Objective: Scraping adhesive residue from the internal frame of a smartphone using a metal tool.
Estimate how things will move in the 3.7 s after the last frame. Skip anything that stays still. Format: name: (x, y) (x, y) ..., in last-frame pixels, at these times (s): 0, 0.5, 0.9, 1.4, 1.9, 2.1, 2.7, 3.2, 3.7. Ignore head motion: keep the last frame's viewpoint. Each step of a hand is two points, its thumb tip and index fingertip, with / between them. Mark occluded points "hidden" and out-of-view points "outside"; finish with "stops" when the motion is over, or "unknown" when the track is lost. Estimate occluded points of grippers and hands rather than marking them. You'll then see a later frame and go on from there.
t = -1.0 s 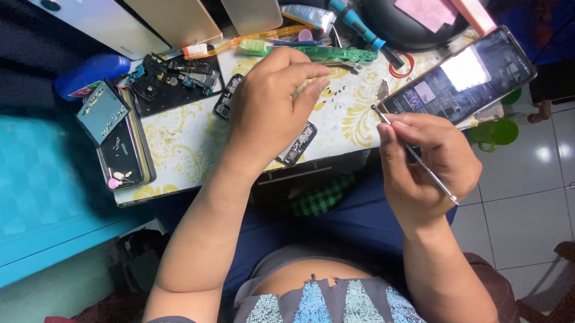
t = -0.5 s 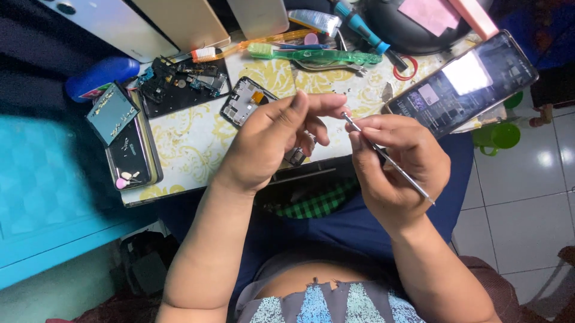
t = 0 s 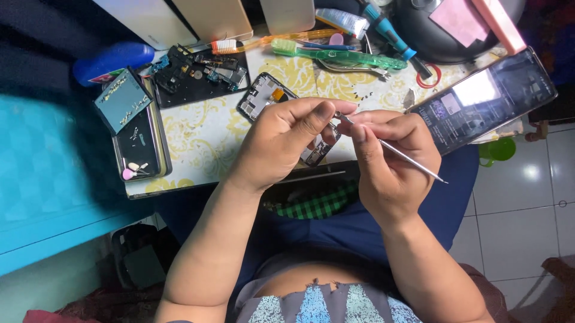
thin metal scraping tool: (393, 149) (407, 145) (398, 136) (392, 144) (342, 155) (337, 152) (326, 145) (343, 147) hidden
left hand: (330, 108)/(352, 110) (317, 112)/(322, 98) (293, 125)/(286, 101) (289, 123)/(282, 103) (319, 157)/(284, 95) (319, 155)/(284, 91) (314, 162)/(293, 109) (316, 159)/(293, 105) (308, 162)/(287, 113)
right hand: (360, 129)/(372, 138) (376, 115)/(384, 124) (374, 108)/(385, 120) (379, 115)/(381, 133) (320, 134)/(324, 141) (315, 130)/(319, 138) (305, 121)/(311, 130) (316, 123)/(322, 131) (330, 94)/(331, 74)

